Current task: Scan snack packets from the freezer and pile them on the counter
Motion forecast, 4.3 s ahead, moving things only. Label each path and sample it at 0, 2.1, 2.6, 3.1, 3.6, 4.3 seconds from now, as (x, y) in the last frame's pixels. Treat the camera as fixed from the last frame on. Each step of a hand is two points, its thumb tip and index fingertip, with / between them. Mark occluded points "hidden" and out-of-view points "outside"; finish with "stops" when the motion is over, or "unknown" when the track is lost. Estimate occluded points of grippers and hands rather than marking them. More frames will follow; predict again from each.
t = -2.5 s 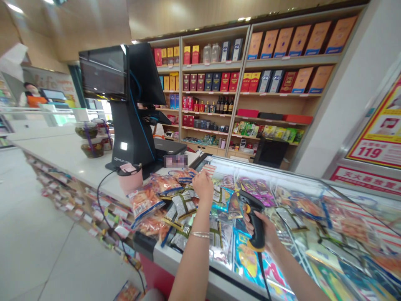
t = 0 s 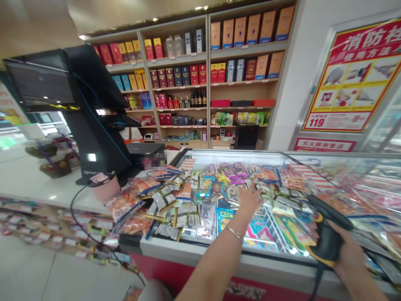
black and yellow barcode scanner: (327, 230) (293, 212) (239, 186) (212, 192) (235, 196) (342, 225)
small silver and gold snack packet: (258, 189) hidden (163, 178) (166, 191) (166, 186) (162, 189)
right hand: (324, 223)/(318, 219) (290, 204)/(283, 203) (239, 183)/(235, 183) (211, 187)/(208, 189) (236, 191)/(233, 191) (342, 221)/(333, 218)

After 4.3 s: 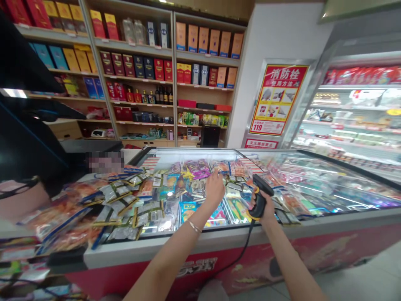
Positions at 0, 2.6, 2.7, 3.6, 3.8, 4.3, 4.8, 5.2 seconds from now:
black and yellow barcode scanner: (260, 195) hidden hidden (251, 194) (224, 182) (189, 179) (189, 179) (192, 177)
small silver and gold snack packet: hidden (221, 179) (220, 179) (205, 178) (178, 170) (169, 167) (166, 166) (151, 160)
left hand: (220, 184)/(222, 174) (233, 189)/(227, 181) (237, 193)/(225, 180) (207, 191)/(201, 172) (180, 179)/(176, 163) (166, 174)/(164, 160) (164, 174)/(162, 160) (155, 166)/(147, 155)

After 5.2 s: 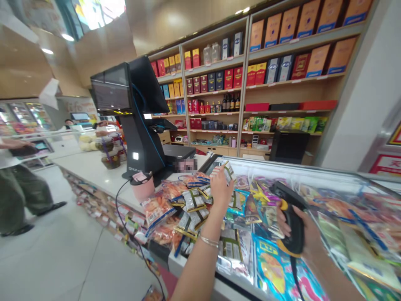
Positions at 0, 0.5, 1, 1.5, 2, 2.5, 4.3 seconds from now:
black and yellow barcode scanner: (293, 217) (269, 223) (270, 224) outside outside outside outside
small silver and gold snack packet: (226, 173) (214, 185) (213, 185) hidden hidden hidden hidden
small silver and gold snack packet: hidden hidden hidden hidden hidden (399, 270) (320, 238)
left hand: (230, 181)/(222, 166) (221, 183)/(218, 179) (222, 185)/(220, 183) (276, 198)/(269, 192) (393, 265)/(390, 250) outside/(397, 254) (320, 242)/(304, 229)
right hand: (289, 207)/(279, 207) (268, 214)/(261, 215) (274, 213)/(263, 215) outside outside outside outside

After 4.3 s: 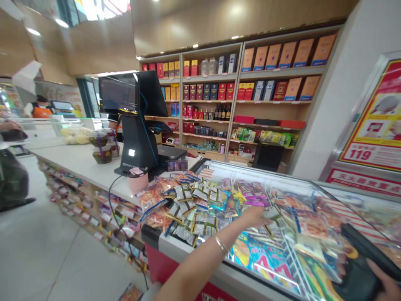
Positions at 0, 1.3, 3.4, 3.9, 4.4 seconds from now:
black and yellow barcode scanner: (362, 263) (252, 205) (384, 275) (369, 280) (366, 277)
small silver and gold snack packet: (273, 220) (220, 175) (203, 191) stops
left hand: (273, 223)/(266, 215) (218, 179)/(217, 177) (289, 212)/(285, 204) unknown
right hand: (360, 263)/(353, 252) (252, 198)/(248, 203) (384, 268)/(369, 261) (369, 268)/(357, 266) (369, 267)/(358, 267)

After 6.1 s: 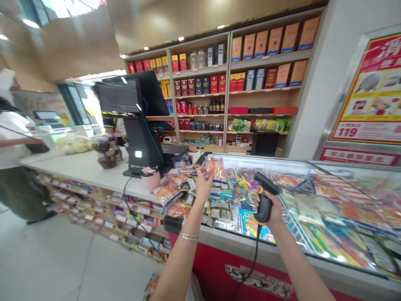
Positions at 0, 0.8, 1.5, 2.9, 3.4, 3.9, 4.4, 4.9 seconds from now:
black and yellow barcode scanner: (265, 196) (236, 207) (264, 212) outside outside (400, 264) (322, 228) (263, 207)
orange snack packet with blue edge: (214, 170) (202, 186) (215, 184) stops
orange snack packet with blue edge: hidden hidden hidden (333, 205) (327, 198) (297, 195) (247, 173) (203, 183)
left hand: (212, 174)/(206, 168) (205, 198)/(200, 184) (204, 194)/(198, 183) (350, 212)/(326, 202) (318, 206)/(311, 197) (288, 203)/(283, 191) (240, 178)/(236, 171) (212, 185)/(211, 177)
right hand: (263, 192)/(260, 193) (232, 201)/(231, 202) (263, 208)/(259, 208) outside outside (390, 247)/(380, 250) (318, 218)/(310, 218) (262, 202)/(258, 203)

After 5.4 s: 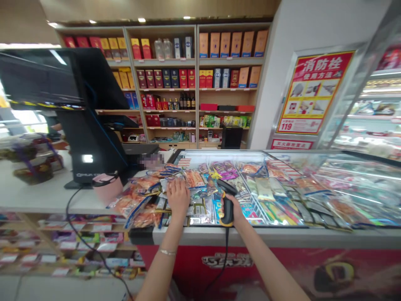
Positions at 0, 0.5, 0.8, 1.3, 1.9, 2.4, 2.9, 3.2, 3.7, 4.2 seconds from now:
black and yellow barcode scanner: (227, 201) (267, 194) (290, 192) (292, 194) (293, 195) (272, 188) (270, 189) (262, 186) (229, 185) (228, 184)
orange snack packet with blue edge: (176, 186) (185, 194) stops
orange snack packet with blue edge: (251, 169) (251, 169) (251, 169) (257, 169) (246, 172) (234, 168) (233, 170) (221, 157) (176, 172) (180, 172)
left hand: (187, 188)/(186, 180) (221, 173)/(220, 166) (247, 170)/(247, 165) (268, 176)/(263, 172) (253, 174)/(248, 172) (234, 165)/(230, 163) (233, 164)/(229, 162) (218, 154)/(214, 149) (183, 166)/(180, 168) (184, 167)/(180, 169)
right hand: (226, 194)/(224, 198) (266, 188)/(262, 190) (290, 188)/(285, 189) (292, 189)/(286, 190) (294, 191)/(288, 191) (268, 191)/(272, 196) (267, 192)/(272, 196) (257, 183)/(256, 185) (227, 179)/(224, 182) (228, 179)/(224, 182)

